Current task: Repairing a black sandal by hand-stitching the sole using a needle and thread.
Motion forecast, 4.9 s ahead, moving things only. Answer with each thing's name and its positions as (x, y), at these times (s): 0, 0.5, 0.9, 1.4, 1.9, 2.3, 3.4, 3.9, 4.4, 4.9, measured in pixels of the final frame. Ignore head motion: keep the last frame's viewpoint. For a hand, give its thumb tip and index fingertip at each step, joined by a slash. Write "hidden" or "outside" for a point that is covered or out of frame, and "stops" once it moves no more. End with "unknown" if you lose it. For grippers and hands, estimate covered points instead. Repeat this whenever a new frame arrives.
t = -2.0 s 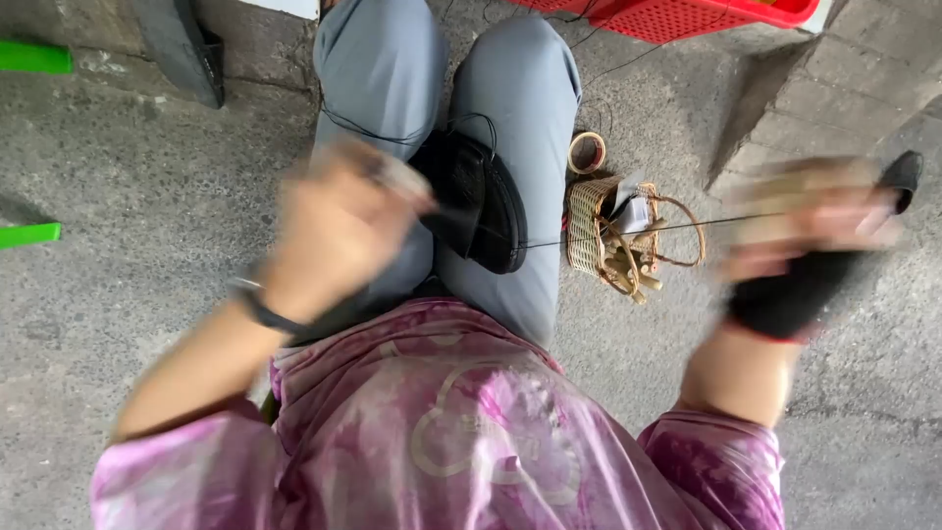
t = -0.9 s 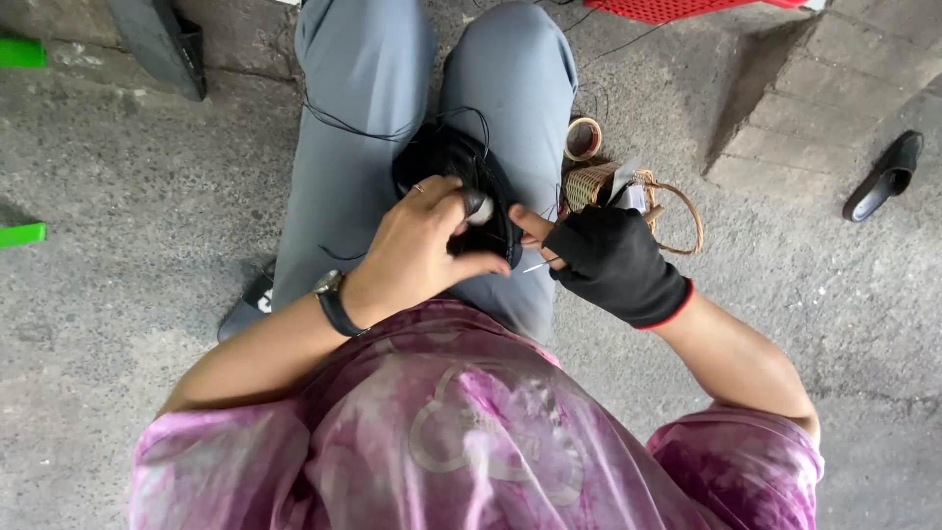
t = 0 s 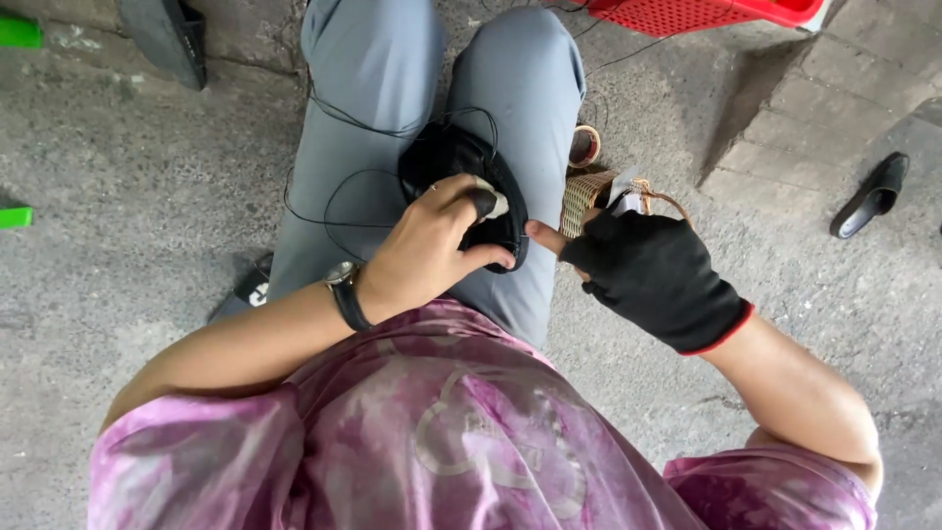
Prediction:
black leather sandal: (464, 177) (446, 194) (452, 217) (456, 208) (453, 214) (461, 218) (460, 217) (460, 227) (458, 207) (446, 214)
stitching awl needle: (499, 268) (475, 284) (489, 284) (484, 297) (477, 311) (803, 333) (500, 308) (488, 285) hidden hidden
black thread: (353, 174) (337, 179) (346, 210) (354, 201) (331, 242) (374, 221) (344, 271) (405, 256) (352, 216) (339, 221)
left hand: (516, 264)/(494, 209) (471, 307)/(463, 268) (481, 329)/(458, 314) (490, 302)/(484, 280) (470, 339)/(458, 312) (281, 157)/(288, 160) (489, 317)/(462, 293) (379, 239)/(410, 223) (487, 305)/(460, 272) (480, 312)/(480, 314)
right hand: (601, 247)/(529, 224) (492, 301)/(485, 277) (496, 303)/(501, 279) (532, 317)/(525, 303) (484, 320)/(474, 306) (765, 328)/(758, 331) (487, 315)/(493, 295) (538, 309)/(499, 283) (526, 318)/(497, 277) (503, 299)/(504, 278)

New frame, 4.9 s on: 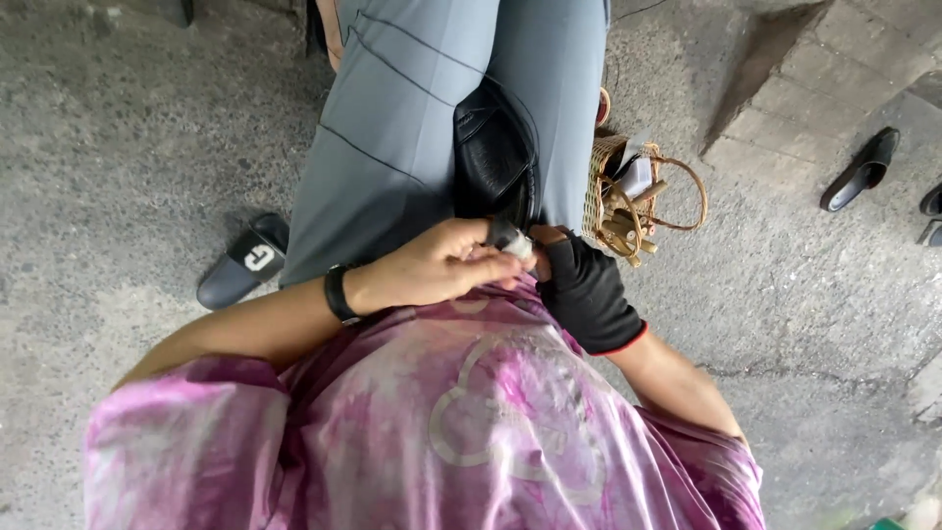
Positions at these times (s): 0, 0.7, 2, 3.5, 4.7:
stitching awl needle: hidden (551, 270) (557, 274) (558, 243) (527, 239)
black thread: (375, 159) (381, 159) (386, 175) (374, 158) (400, 160)
left hand: (524, 261)/(523, 264) (515, 266)/(510, 226) (510, 272)/(480, 261) (490, 248)/(466, 240) (255, 69)/(263, 55)
right hand: (533, 255)/(535, 232) (529, 277)/(525, 255) (531, 274)/(526, 267) (518, 265)/(554, 268) (574, 261)/(540, 233)

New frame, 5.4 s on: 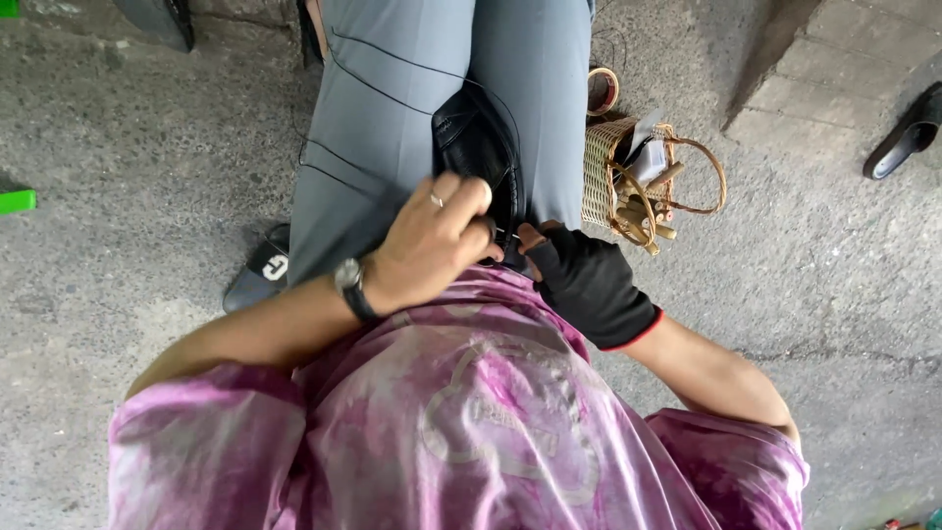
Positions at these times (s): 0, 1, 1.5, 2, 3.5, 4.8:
black leather sandal: (477, 155) (476, 158) (484, 172) (484, 172) (475, 149) (478, 178)
stitching awl needle: (514, 236) (515, 266) (534, 263) (550, 261) hidden (576, 293)
black thread: (353, 166) (362, 190) (483, 233) (367, 194) (359, 173) (368, 208)
left hand: (507, 254)/(474, 236) (501, 270)/(473, 241) (416, 176)/(397, 183) (498, 280)/(479, 286) (507, 252)/(477, 210) (518, 273)/(498, 257)
right hand: (538, 277)/(526, 243) (531, 279)/(519, 254) (718, 257)/(734, 233) (536, 255)/(539, 220) (557, 256)/(514, 225) (605, 316)/(582, 283)

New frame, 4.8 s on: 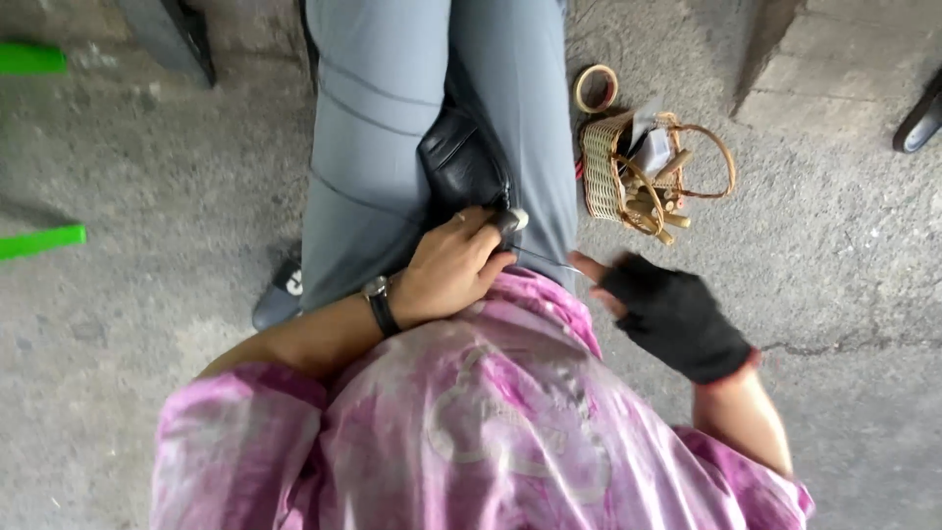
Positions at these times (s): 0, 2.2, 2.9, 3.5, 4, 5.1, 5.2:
stitching awl needle: (567, 266) hidden (520, 266) (530, 262) hidden (490, 223) (490, 226)
black thread: (361, 199) (360, 181) (368, 99) (448, 183) (353, 141) (347, 154) (346, 164)
left hand: (512, 255)/(491, 241) (260, 141)/(258, 125) (487, 258)/(466, 238) (361, 158)/(345, 168) (486, 253)/(457, 227) (488, 246)/(469, 211) (493, 253)/(475, 222)
right hand: (598, 287)/(571, 256) (777, 175)/(788, 159) (523, 246)/(519, 239) (547, 256)/(532, 217) (552, 233)/(507, 220) (517, 245)/(505, 221) (538, 244)/(511, 223)

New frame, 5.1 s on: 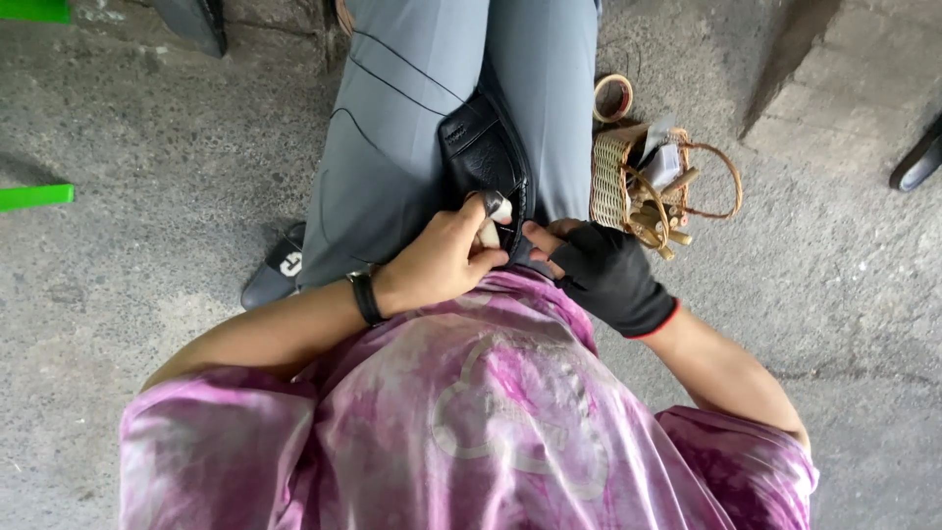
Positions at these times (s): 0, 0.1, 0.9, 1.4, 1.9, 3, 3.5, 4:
stitching awl needle: (512, 228) (512, 231) (510, 252) (534, 250) (558, 248) (523, 233) (528, 234) (532, 236)
black thread: (375, 144) (374, 154) (382, 177) (406, 174) (407, 80) (410, 173) (382, 157) (376, 162)
left hand: (507, 251)/(491, 214) (512, 258)/(497, 225) (505, 264)/(500, 215) (374, 159)/(337, 154) (506, 235)/(491, 264) (357, 152)/(368, 139) (523, 249)/(493, 209) (497, 228)/(500, 244)
right hand: (537, 252)/(528, 228) (558, 254)/(534, 230) (503, 270)/(503, 249) (710, 213)/(717, 216) (537, 242)/(530, 234) (582, 250)/(533, 226) (567, 268)/(529, 222) (541, 253)/(533, 219)

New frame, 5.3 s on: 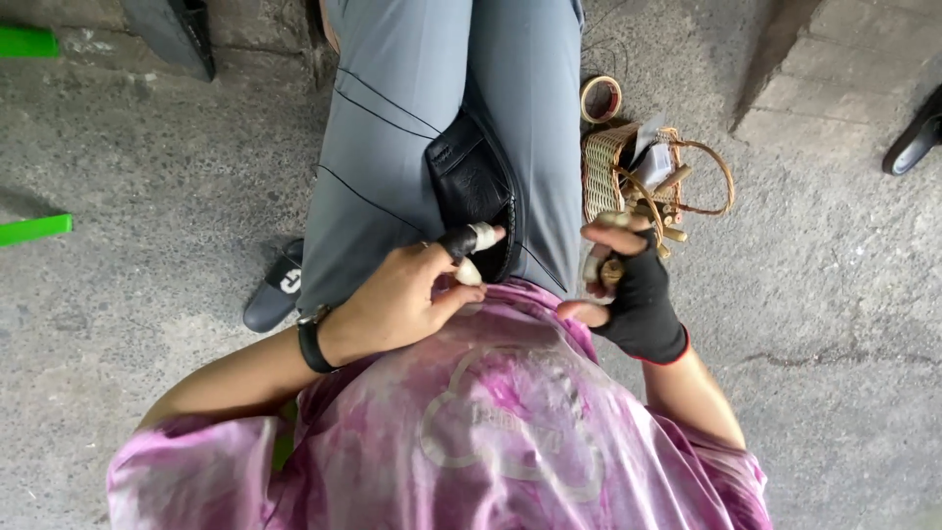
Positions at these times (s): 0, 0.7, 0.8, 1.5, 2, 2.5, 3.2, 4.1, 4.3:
black leather sandal: (473, 188) (473, 188) (473, 188) (473, 188) (469, 192) (463, 177) (469, 193) (465, 167) (468, 167)
stitching awl needle: (608, 272) (564, 281) (538, 271) (540, 264) (541, 259) (527, 269) (518, 244) stops
black thread: (375, 203) (379, 210) (372, 203) (568, 246) (385, 117) (381, 113) (380, 210) (356, 199) (356, 200)
left hand: (490, 296)/(496, 254) (502, 302)/(493, 282) (499, 297)/(496, 266) (427, 214)/(417, 235) (461, 259)/(437, 258) (501, 273)/(471, 250) (222, 154)/(228, 152) (512, 257)/(472, 228) (511, 257)/(477, 230)
right hand: (562, 306)/(583, 238) (536, 280)/(530, 274) (510, 274)/(501, 271) (716, 230)/(715, 230) (521, 261)/(553, 258) (521, 243)/(503, 219) (567, 252)/(529, 235) (563, 262)/(516, 230) (556, 254)/(515, 226)

